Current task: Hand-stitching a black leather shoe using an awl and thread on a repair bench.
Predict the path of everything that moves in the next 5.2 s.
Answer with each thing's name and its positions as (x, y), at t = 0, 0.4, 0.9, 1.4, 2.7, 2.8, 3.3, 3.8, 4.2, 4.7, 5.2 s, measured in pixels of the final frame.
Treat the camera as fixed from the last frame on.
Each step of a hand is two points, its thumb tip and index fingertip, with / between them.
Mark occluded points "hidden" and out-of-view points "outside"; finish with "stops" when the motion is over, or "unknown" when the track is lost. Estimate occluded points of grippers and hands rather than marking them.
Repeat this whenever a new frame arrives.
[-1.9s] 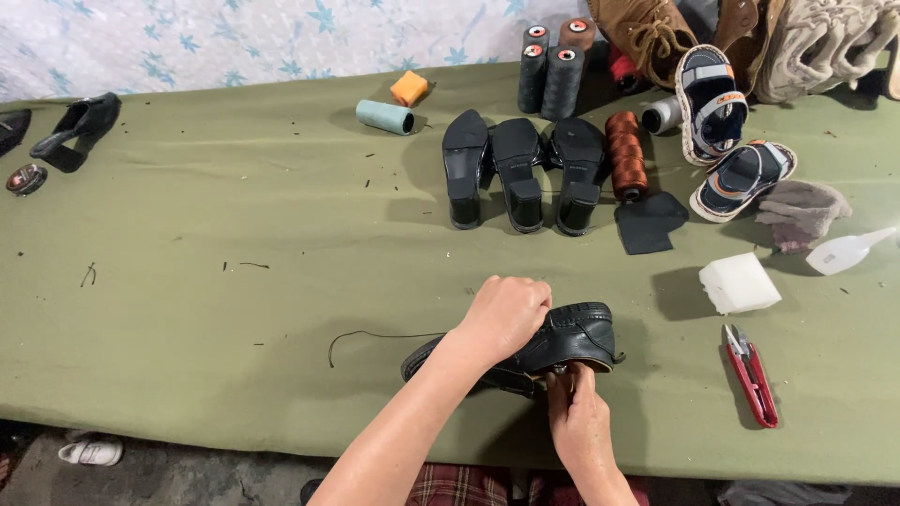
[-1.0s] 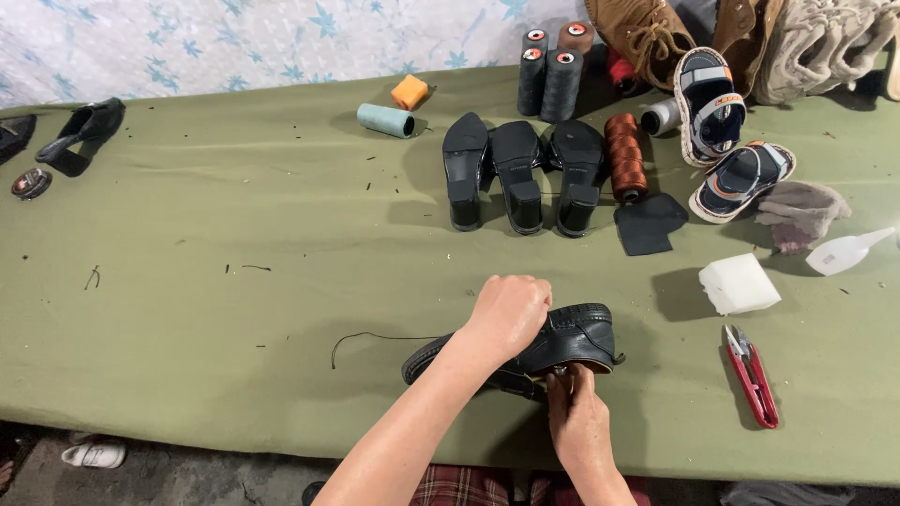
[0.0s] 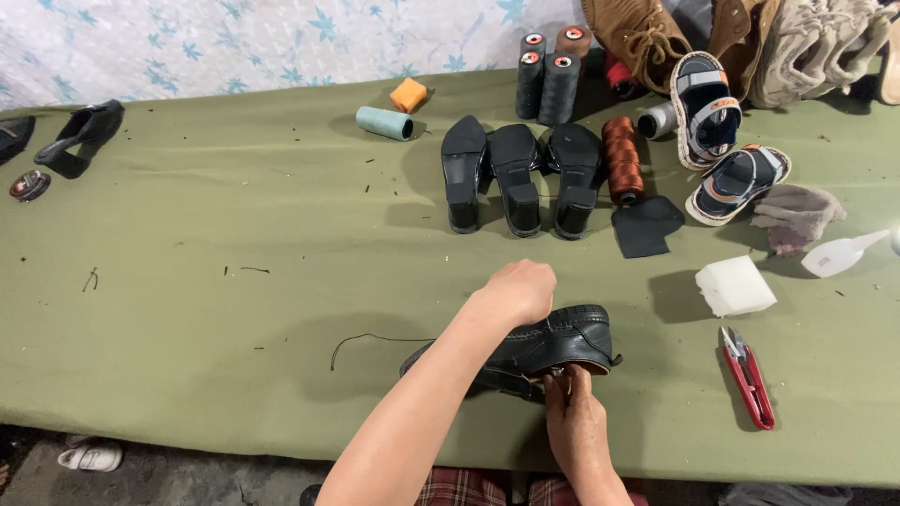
wooden-handled awl: (558, 375) (557, 375) (558, 374) (558, 375) (558, 374) (557, 372) (558, 358) (557, 354) (561, 357) (559, 369) (564, 363)
black stitching thread: (401, 339) (405, 337) (401, 339) (395, 341) (380, 343) stops
left hand: (527, 297)/(530, 309) (534, 310)/(546, 318) (514, 318)/(524, 325) (513, 325)/(524, 330) (535, 328)/(546, 325) (523, 338)/(540, 332) (540, 347)/(533, 336) (520, 327)/(529, 336) (524, 317)/(532, 322) (532, 318)/(533, 322) (531, 322)/(533, 320)
right hand: (550, 384)/(562, 366) (550, 383)/(560, 373) (552, 382)/(562, 366) (548, 380)/(552, 369) (550, 380)/(555, 376) (547, 376)/(553, 372) (547, 362)/(553, 368) (550, 360)/(551, 359) (555, 359)/(559, 366) (567, 356)/(557, 379) (557, 369)/(563, 378)

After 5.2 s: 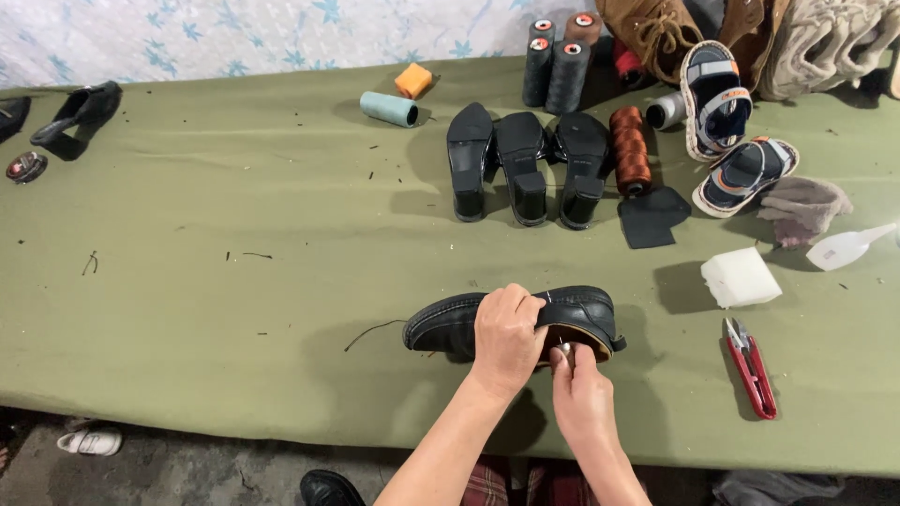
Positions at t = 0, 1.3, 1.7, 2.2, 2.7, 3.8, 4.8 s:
wooden-handled awl: (565, 351) (562, 357) (559, 360) (564, 371) stops
left hand: (534, 310)/(537, 307) (538, 310)/(536, 308) (532, 318)/(533, 313) (526, 323)/(534, 318) (534, 312)/(544, 292) (533, 306)/(514, 317) (525, 302)/(535, 314)
right hand: (559, 357)/(564, 366) (562, 353)/(553, 368) (572, 353)/(566, 393) (577, 360)/(548, 364) (577, 359)/(549, 363) (574, 362)/(545, 361) (572, 362)/(557, 376)

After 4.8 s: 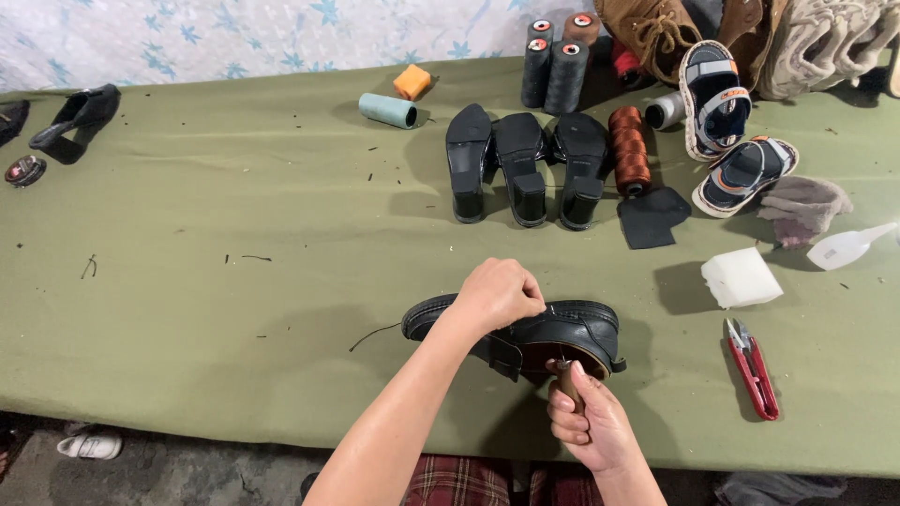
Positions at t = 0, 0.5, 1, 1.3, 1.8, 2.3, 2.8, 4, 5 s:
left hand: (527, 304)/(536, 317) (537, 304)/(527, 296) (534, 312)/(531, 309) (539, 304)/(528, 291) (553, 302)/(539, 282) (570, 316)/(567, 295) (535, 311)/(542, 319) (543, 338)/(522, 334) (539, 325)/(527, 340)
right hand: (575, 365)/(559, 379) (576, 366)/(547, 367) (578, 365)/(549, 367) (577, 366)/(549, 366) (576, 365)/(548, 366) (575, 366)/(547, 367) (577, 363)/(551, 363) (572, 363)/(583, 393) (556, 373)/(569, 385)

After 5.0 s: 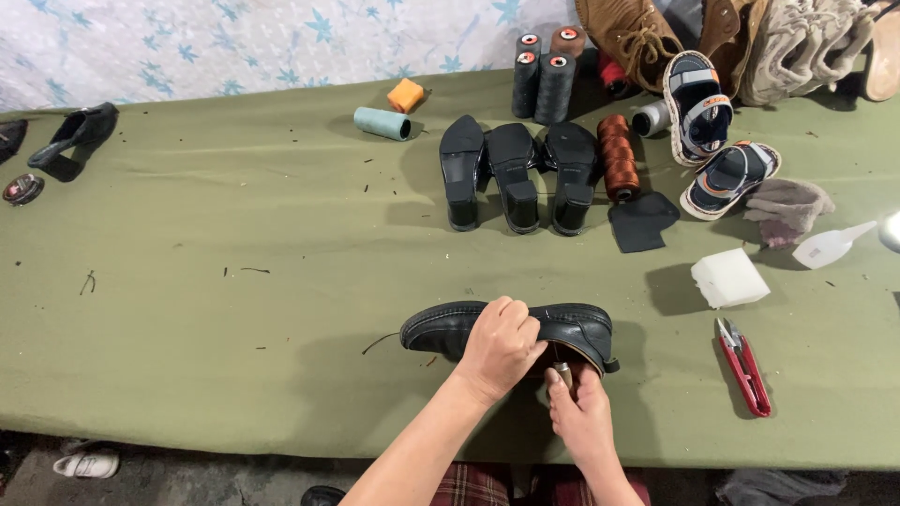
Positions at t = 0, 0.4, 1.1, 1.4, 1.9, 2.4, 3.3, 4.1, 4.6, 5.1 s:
black leather loafer: (509, 337) (507, 336) (509, 335) (509, 334) (509, 336) (505, 321) (502, 319) (503, 320) (504, 321) (509, 331)
wooden-handled awl: (562, 371) (555, 376) (558, 371) (564, 371) (561, 378) (560, 379) (570, 371) (568, 377) (564, 367) (617, 380)
left hand: (532, 328)/(520, 343) (526, 323)/(520, 331) (530, 321)/(522, 325) (529, 321)/(522, 325) (529, 320)/(524, 320) (518, 301)/(516, 300) (506, 308)/(509, 298) (506, 310)/(510, 304) (510, 309)/(513, 302) (530, 332)/(522, 320)
right hand: (550, 376)/(564, 387) (562, 368)/(566, 401) (557, 370)/(554, 395) (552, 379)/(563, 386) (570, 369)/(551, 385) (550, 392)/(566, 397) (563, 386)/(570, 361) (583, 366)/(569, 373) (556, 382)/(566, 368) (574, 383)/(597, 393)

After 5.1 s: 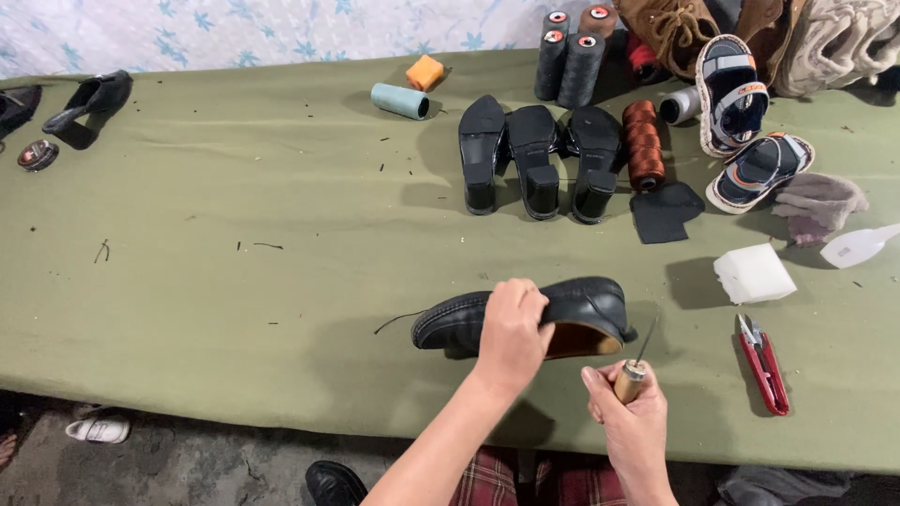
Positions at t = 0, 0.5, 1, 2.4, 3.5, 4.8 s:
black leather loafer: (523, 318) (525, 331) (525, 339) (531, 340) (511, 298) (513, 298)
wooden-handled awl: (633, 371) (605, 349) (606, 359) (606, 355) (580, 264) (581, 262)
black stitching thread: (401, 316) (401, 316) (459, 309) (444, 310) (520, 256) (514, 250)
left hand: (545, 320)/(538, 307) (551, 348)/(555, 327) (546, 326)/(551, 320) (522, 315)/(524, 338) (509, 259)/(513, 258) (493, 250)/(497, 249)
right hand: (588, 372)/(611, 383) (598, 359)/(609, 338) (600, 368)/(608, 350) (604, 364)/(606, 349) (574, 288)/(588, 283) (574, 285)/(585, 279)

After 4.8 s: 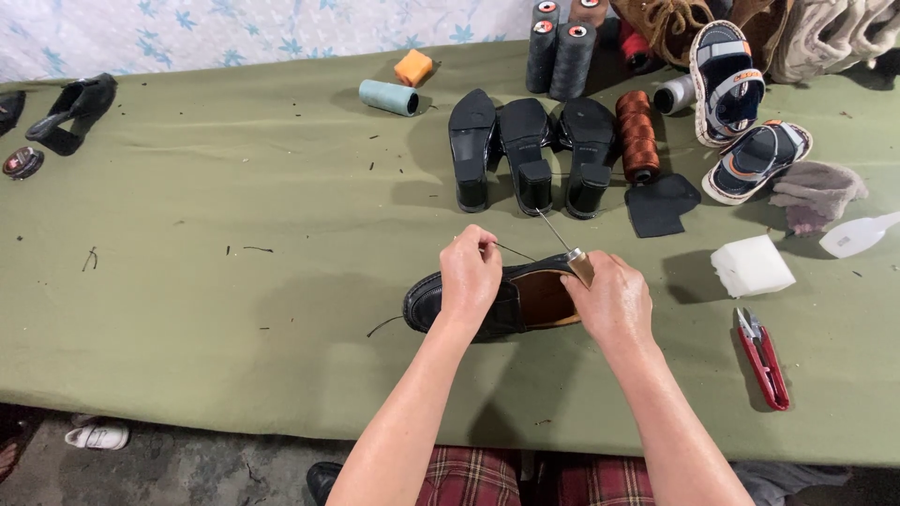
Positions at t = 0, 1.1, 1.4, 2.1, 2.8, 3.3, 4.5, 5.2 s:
wooden-handled awl: (578, 260) (585, 275) (595, 305) (591, 292) (580, 262) (581, 267) (557, 324) (538, 298)
black stitching thread: (509, 249) (529, 258) (389, 319) stops
left hand: (488, 249)/(492, 248) (518, 258)/(532, 242) (527, 279)/(544, 269) (530, 278)/(532, 283) (527, 270)/(531, 262) (517, 269)/(526, 261) (496, 270)/(504, 262) (497, 272)/(502, 266)
right hand: (571, 284)/(582, 277) (574, 297)/(590, 291) (581, 319)/(595, 312) (577, 308)/(594, 305) (569, 283)/(584, 278) (568, 286)/(587, 286) (558, 340)/(558, 315) (543, 313)/(540, 293)

